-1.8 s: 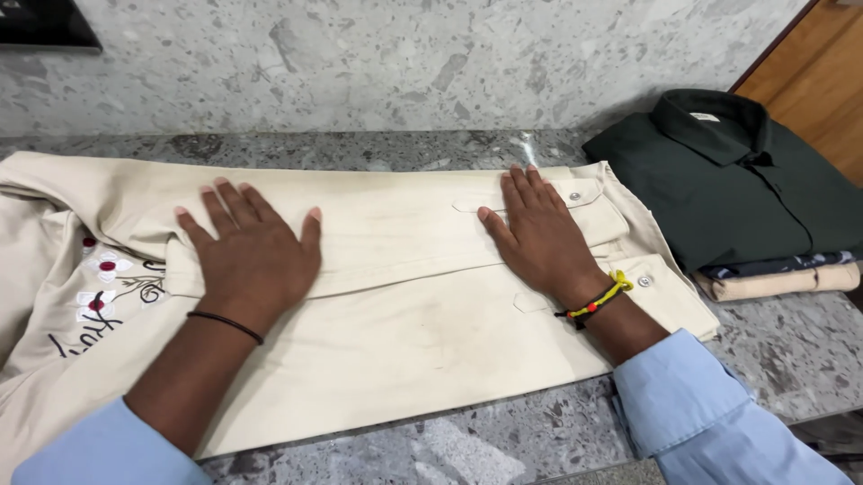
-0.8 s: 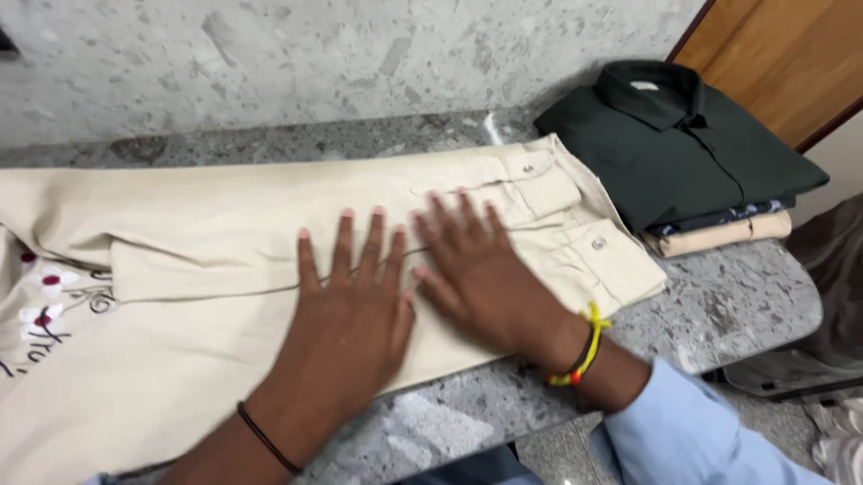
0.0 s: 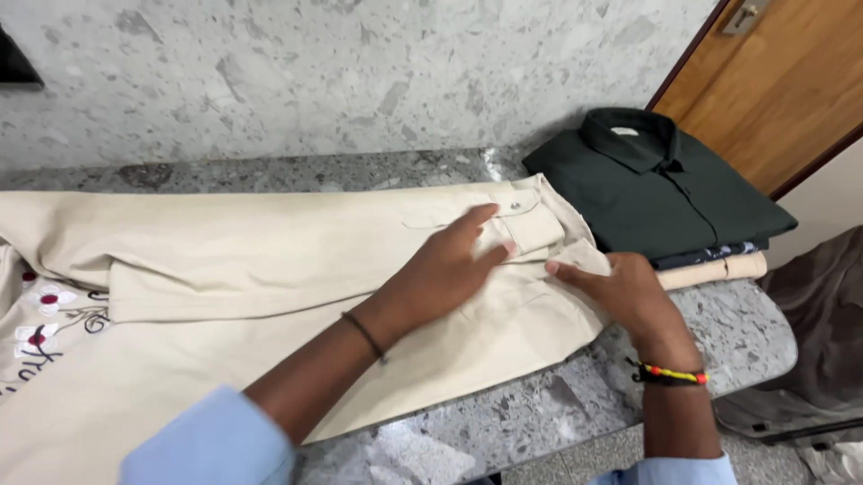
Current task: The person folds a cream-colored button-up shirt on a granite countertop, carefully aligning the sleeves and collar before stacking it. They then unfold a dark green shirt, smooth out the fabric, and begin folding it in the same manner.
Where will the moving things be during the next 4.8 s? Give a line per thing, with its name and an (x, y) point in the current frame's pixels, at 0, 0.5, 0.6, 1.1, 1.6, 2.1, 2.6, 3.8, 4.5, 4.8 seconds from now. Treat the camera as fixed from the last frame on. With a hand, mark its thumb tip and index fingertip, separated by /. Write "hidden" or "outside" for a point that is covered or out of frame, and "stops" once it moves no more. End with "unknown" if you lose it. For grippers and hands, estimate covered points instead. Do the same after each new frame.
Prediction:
cream button-up shirt: (283, 310) (243, 313) (240, 315) (238, 323) (242, 323) (252, 322) (248, 317) (257, 322) stops
left hand: (510, 248)/(497, 209) (339, 159)/(425, 182) (297, 164)/(382, 174) (321, 247)/(345, 236) (285, 200)/(264, 197) (359, 207)/(351, 222) (339, 210)/(344, 198) (313, 182)/(279, 168) (312, 196)/(333, 173) (305, 180)/(320, 179)
right hand: (553, 267)/(573, 283) (415, 254)/(414, 209) (339, 303)/(356, 251) (378, 268)/(395, 203) (348, 301)/(391, 229) (354, 263)/(389, 258) (375, 184)/(383, 187) (397, 188)/(398, 202) (391, 193)/(396, 197) (388, 193)/(394, 197)

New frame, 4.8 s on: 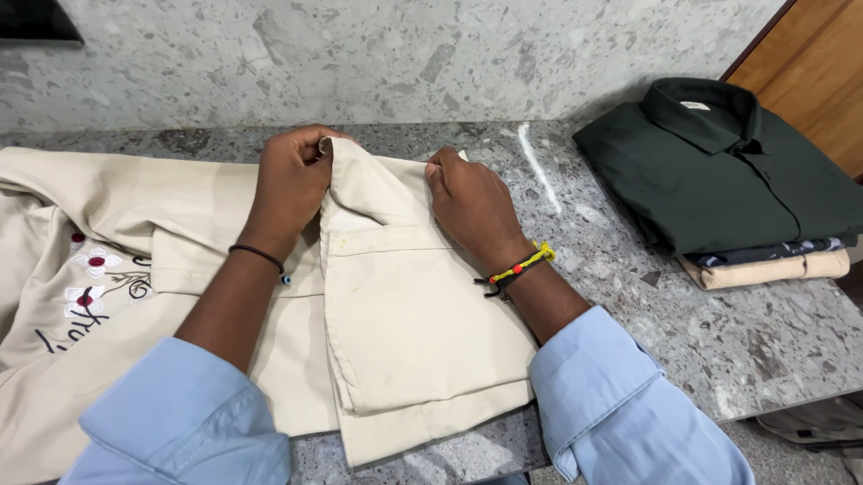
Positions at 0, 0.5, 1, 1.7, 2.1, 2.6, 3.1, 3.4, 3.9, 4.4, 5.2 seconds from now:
left hand: (341, 149)/(357, 148) (327, 152)/(348, 123) (334, 163)/(343, 137) (333, 134)/(349, 135) (350, 127)/(352, 145) (334, 171)/(345, 148) (340, 156)/(341, 150) (305, 143)/(302, 151) (320, 155)/(326, 156) (318, 159)/(320, 157) (333, 145)/(337, 168)
right hand: (428, 166)/(434, 171) (429, 168)/(435, 169) (430, 167)/(436, 169) (410, 176)/(434, 167) (367, 193)/(401, 146) (401, 162)/(394, 179) (397, 158)/(399, 183) (344, 224)/(370, 182) (365, 187)/(376, 196) (335, 227)/(362, 192) (335, 221)/(370, 209)

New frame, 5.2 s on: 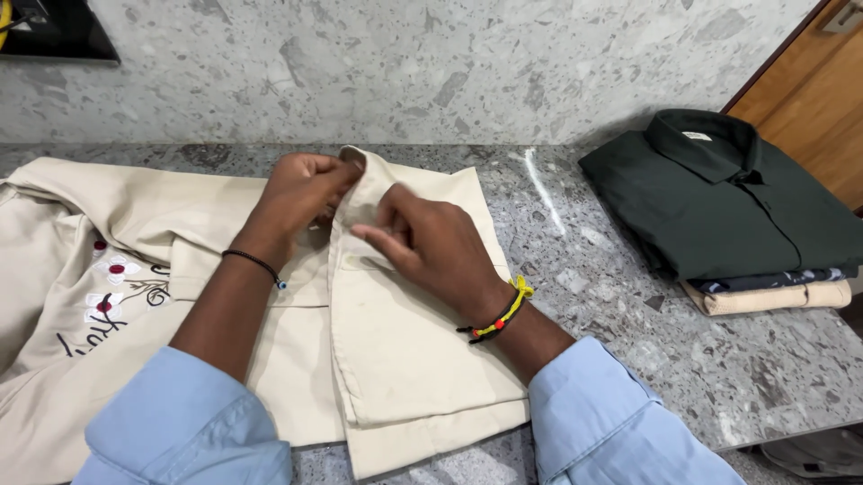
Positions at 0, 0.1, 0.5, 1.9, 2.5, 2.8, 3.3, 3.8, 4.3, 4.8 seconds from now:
cream button-up shirt: (294, 306) (294, 306) (293, 307) (295, 311) (295, 309) (296, 309) (295, 309) (294, 311) (302, 311) (313, 304)
left hand: (356, 163)/(358, 185) (366, 183)/(366, 190) (380, 218)/(397, 197) (402, 232)/(429, 138) (413, 238)/(396, 220) (414, 234)/(397, 225) (405, 203)/(393, 217) (399, 209)/(401, 209) (408, 199)/(414, 200) (621, 138)/(626, 157)
right hand: (357, 235)/(391, 226) (372, 214)/(412, 211) (443, 182)/(433, 193) (402, 199)/(425, 188) (461, 215)/(456, 204) (466, 211)/(454, 201) (451, 166)/(438, 200) (466, 142)/(452, 180) (384, 258)/(408, 141) (658, 136)/(566, 150)

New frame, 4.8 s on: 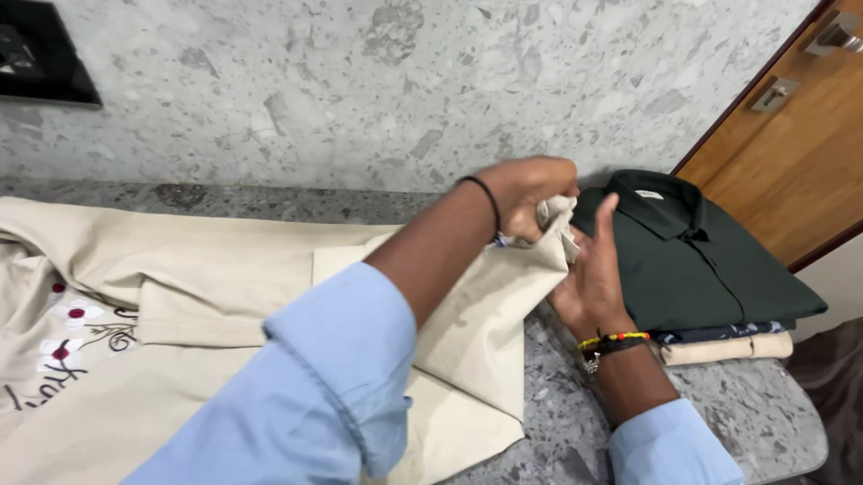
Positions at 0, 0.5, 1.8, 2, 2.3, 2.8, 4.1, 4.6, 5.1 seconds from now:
cream button-up shirt: (290, 344) (297, 342) (310, 342) (306, 360) (318, 356) (320, 355) (354, 347) (318, 359) (313, 363)
left hand: (578, 197)/(583, 214) (544, 243)/(487, 232) (375, 422)/(323, 323) (323, 456)/(291, 350) (249, 398)/(254, 344) (537, 288)/(534, 271) (509, 350)/(484, 271) (451, 362)/(430, 280) (454, 368)/(425, 280)
right hand: (605, 199)/(529, 206) (569, 211)/(533, 223) (562, 389)/(559, 379) (623, 338)/(623, 364) (624, 312)/(654, 354) (571, 249)/(569, 276) (571, 303)/(562, 267) (566, 275)/(585, 292) (529, 322)/(562, 315)

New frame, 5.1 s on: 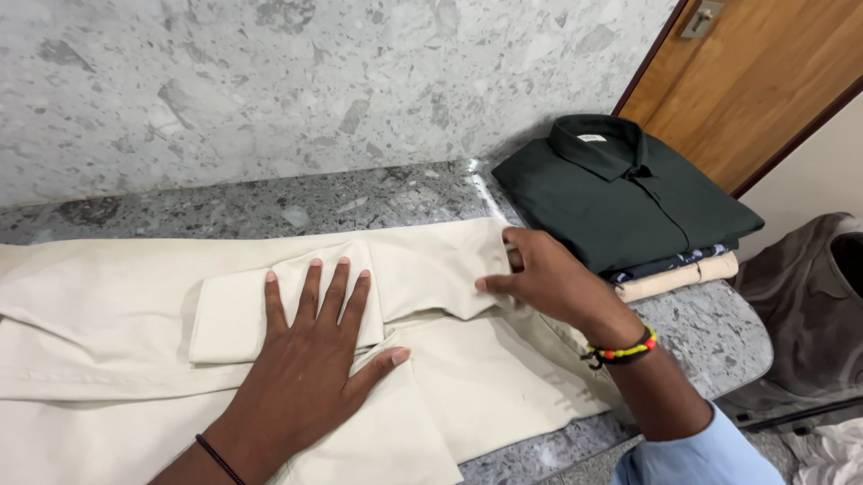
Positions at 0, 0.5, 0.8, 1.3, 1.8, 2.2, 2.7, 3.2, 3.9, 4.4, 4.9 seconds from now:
cream button-up shirt: (256, 375) (311, 374) (349, 366) (375, 346) (362, 357) (284, 386) (180, 390) (160, 373) (204, 318) (197, 321) (197, 320)
left hand: (403, 353)/(360, 268) (475, 356)/(427, 271) (498, 316)/(472, 279) (584, 310)/(568, 257) (550, 256)/(531, 230) (438, 161)/(444, 167) (262, 285)/(239, 249) (380, 424)/(341, 340) (370, 383)/(385, 332) (329, 386)/(328, 341) (314, 310)/(277, 360)
right hand: (478, 291)/(511, 278) (533, 265)/(526, 220) (607, 267)/(607, 256) (548, 372)/(615, 309) (610, 387)/(638, 392) (514, 391)/(532, 329) (342, 409)/(353, 367) (338, 370)/(332, 296) (394, 275)/(391, 239) (354, 291)/(364, 241) (311, 303)/(320, 253)

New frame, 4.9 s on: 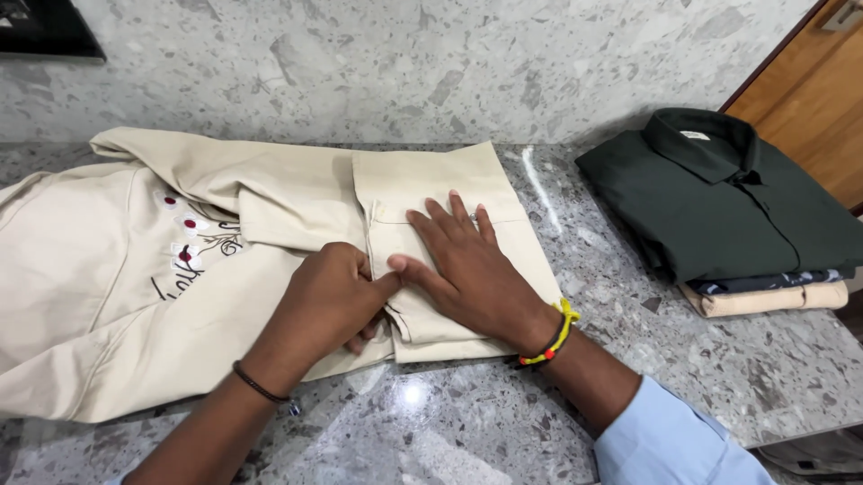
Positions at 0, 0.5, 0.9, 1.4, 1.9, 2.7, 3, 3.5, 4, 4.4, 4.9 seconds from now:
left hand: (409, 267)/(369, 309) (380, 238)/(389, 256) (384, 229)/(411, 256) (384, 201)/(367, 228) (370, 214)/(355, 203) (387, 209)/(364, 209) (369, 210)/(347, 194) (423, 226)/(401, 186) (352, 186)/(315, 131) (319, 199)/(275, 161) (362, 173)/(346, 138)
right hand: (407, 260)/(415, 214) (455, 284)/(434, 273) (400, 285)/(394, 243) (397, 217)/(414, 165) (385, 231)/(385, 185) (408, 213)/(426, 175) (393, 228)/(413, 190) (402, 238)/(410, 182) (449, 224)/(447, 186) (443, 220)/(451, 172) (520, 215)/(543, 226)

